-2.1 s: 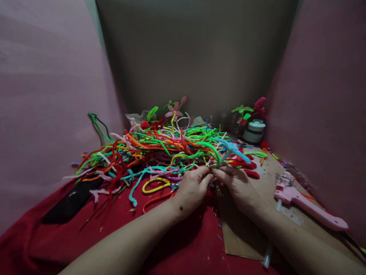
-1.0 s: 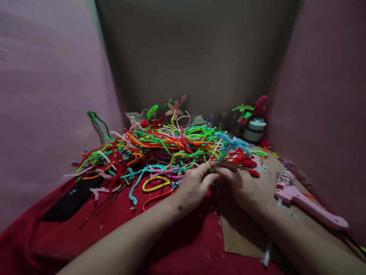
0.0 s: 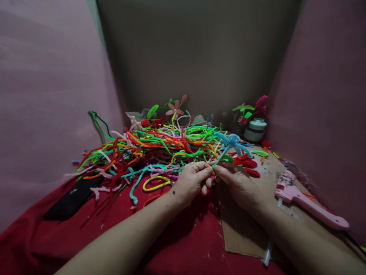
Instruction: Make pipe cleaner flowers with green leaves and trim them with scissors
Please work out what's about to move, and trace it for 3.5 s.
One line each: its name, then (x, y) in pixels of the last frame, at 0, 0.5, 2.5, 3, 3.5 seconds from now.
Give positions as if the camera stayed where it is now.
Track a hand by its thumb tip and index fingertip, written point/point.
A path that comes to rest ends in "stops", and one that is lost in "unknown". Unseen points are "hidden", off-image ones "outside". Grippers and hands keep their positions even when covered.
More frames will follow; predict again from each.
left hand: (215, 168)/(214, 178) (215, 170)/(216, 177) (220, 174)/(220, 182) (215, 168)/(219, 173) (216, 173)/(220, 176)
right hand: (215, 168)/(210, 171) (217, 168)/(210, 161) (219, 168)/(212, 166) (218, 170)/(211, 167) (218, 167)/(212, 164)

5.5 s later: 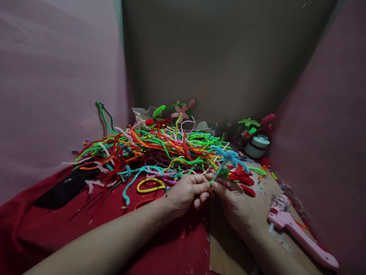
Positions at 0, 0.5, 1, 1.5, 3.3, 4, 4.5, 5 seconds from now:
blue pipe cleaner flower with green leaf: (224, 163) (230, 167) (229, 167) (228, 165) (229, 170) (226, 164) stops
left hand: (213, 184)/(212, 193) (217, 191)/(220, 182) (213, 186)/(213, 192) (214, 184)/(215, 191) (210, 190)/(212, 198) (213, 191)/(216, 200) (216, 193)/(220, 191) (209, 191)/(212, 192)

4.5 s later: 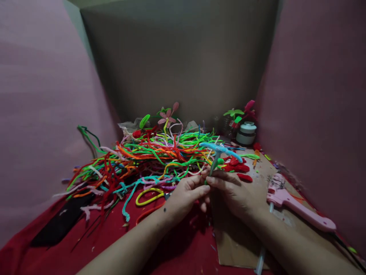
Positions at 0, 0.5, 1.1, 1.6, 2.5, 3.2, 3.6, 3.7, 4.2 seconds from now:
left hand: (211, 187)/(216, 185) (206, 187)/(209, 188) (207, 180)/(207, 189) (208, 183)/(210, 190) (205, 182)/(205, 189) (209, 183)/(209, 191) stops
right hand: (210, 180)/(204, 176) (210, 179)/(204, 176) (205, 177)/(197, 176) (211, 177)/(203, 174) (206, 178)/(204, 182) (205, 180)/(204, 185) (206, 178)/(197, 179) (208, 178)/(197, 178) (208, 181)/(202, 176)

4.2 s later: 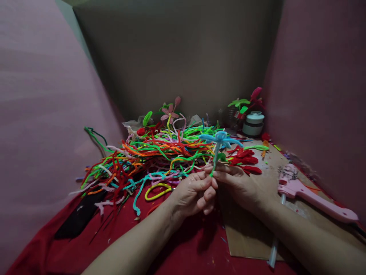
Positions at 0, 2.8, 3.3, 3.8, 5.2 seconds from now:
left hand: (213, 177)/(216, 186) (212, 176)/(216, 186) (212, 177)/(216, 185) (213, 175)/(213, 184) (212, 174)/(214, 172)

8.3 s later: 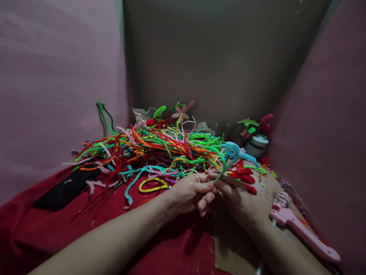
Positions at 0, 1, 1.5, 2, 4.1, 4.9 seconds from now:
blue pipe cleaner flower with green leaf: (230, 162) (231, 161) (234, 161) (237, 162) (212, 162) (212, 168)
left hand: (216, 185)/(218, 191) (216, 182)/(213, 189) (214, 182)/(216, 191) (219, 182)/(218, 191) (217, 182)/(212, 181) (215, 184)/(216, 191)

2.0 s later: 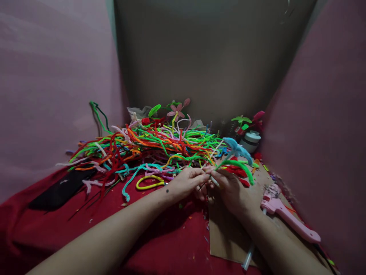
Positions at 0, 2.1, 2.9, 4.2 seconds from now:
blue pipe cleaner flower with green leaf: (229, 157) (206, 158) (205, 164) (209, 159)
left hand: (212, 176)/(212, 185) (210, 176)/(206, 175) (208, 178)/(209, 184) (210, 175)/(208, 178)

